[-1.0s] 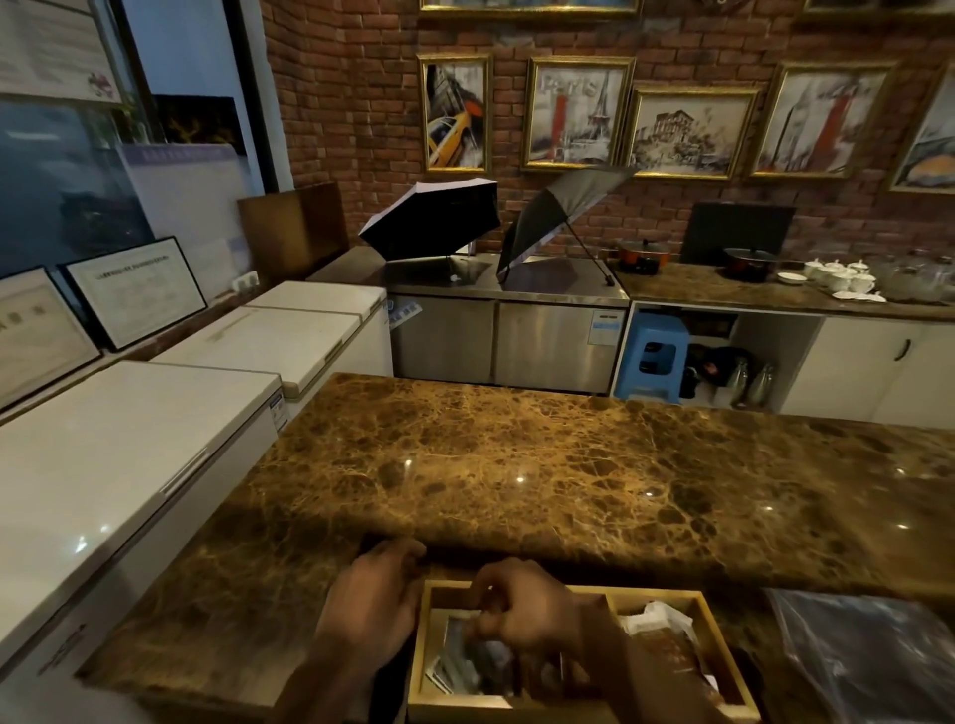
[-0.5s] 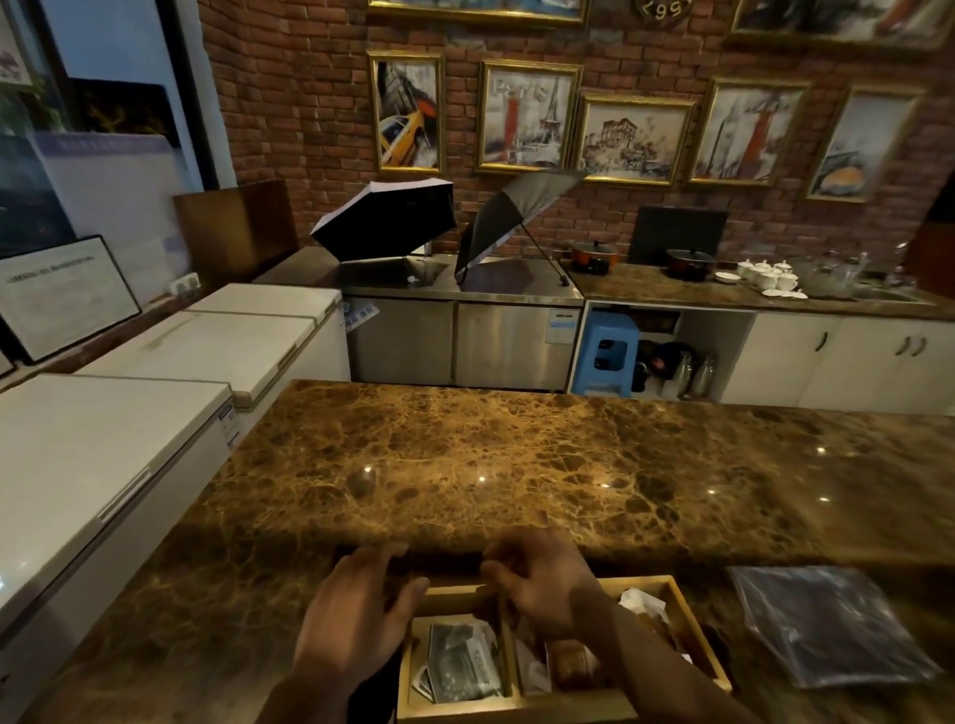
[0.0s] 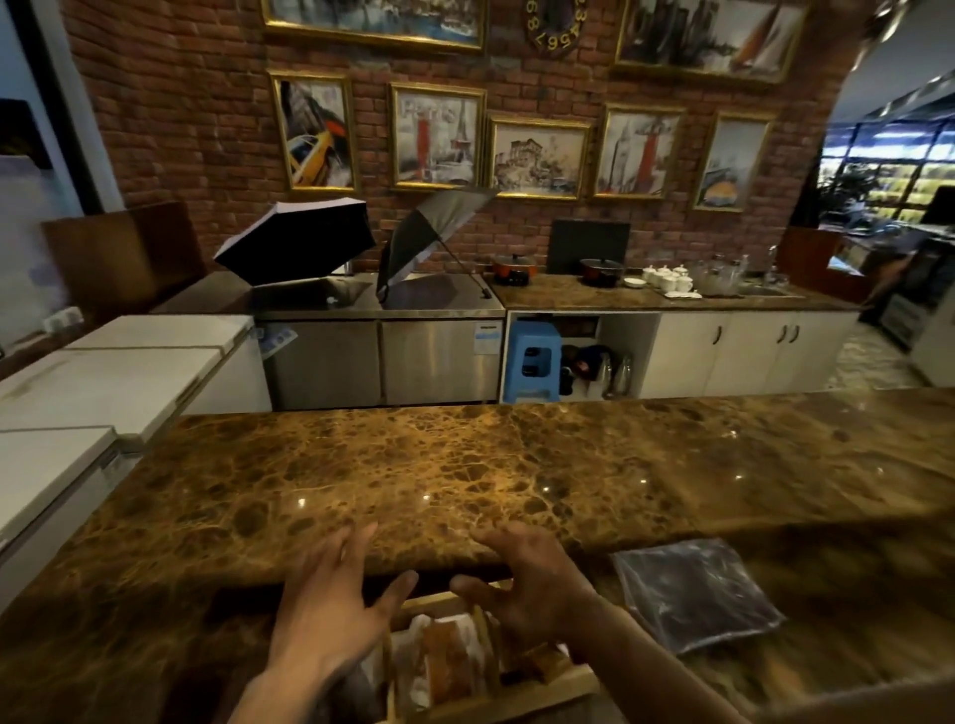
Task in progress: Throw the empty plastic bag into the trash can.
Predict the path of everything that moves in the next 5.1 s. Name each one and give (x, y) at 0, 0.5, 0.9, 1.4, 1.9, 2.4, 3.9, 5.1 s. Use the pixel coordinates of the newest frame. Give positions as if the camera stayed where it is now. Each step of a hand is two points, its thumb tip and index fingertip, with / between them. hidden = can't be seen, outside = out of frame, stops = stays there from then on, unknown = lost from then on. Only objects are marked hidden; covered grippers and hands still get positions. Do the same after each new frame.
clear plastic bag: (695, 593) (695, 593) (719, 590) (696, 600) (698, 588) (728, 442) (515, 349) hidden
left hand: (412, 556)/(370, 506) (633, 545)/(567, 483) (738, 609)/(672, 518) (706, 653)/(672, 561) (712, 631)/(680, 561) (703, 474)/(707, 428) (479, 403)/(464, 335) unknown
right hand: (452, 574)/(470, 529) (684, 554)/(681, 494) (775, 599)/(758, 521) (782, 640)/(749, 598) (782, 604)/(762, 601) (812, 469)/(784, 445) (618, 365)/(591, 351) unknown

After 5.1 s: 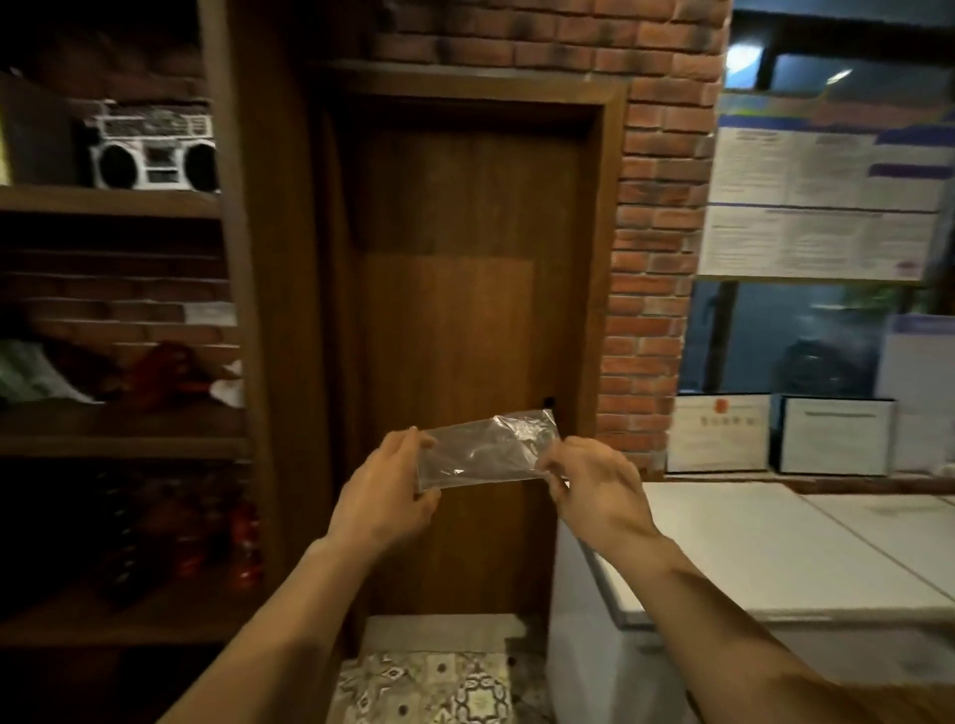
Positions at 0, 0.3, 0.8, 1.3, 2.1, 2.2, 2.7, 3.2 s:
clear plastic bag: (486, 451) (454, 464) (456, 484) (428, 510) outside outside outside outside
left hand: (436, 488)/(431, 434) (407, 503)/(394, 446) (416, 517)/(403, 468) (391, 545)/(381, 497) outside/(412, 712) outside outside outside
right hand: (550, 472)/(534, 462) (522, 479)/(505, 470) (517, 491)/(503, 482) (495, 527)/(475, 514) outside/(509, 716) outside outside outside

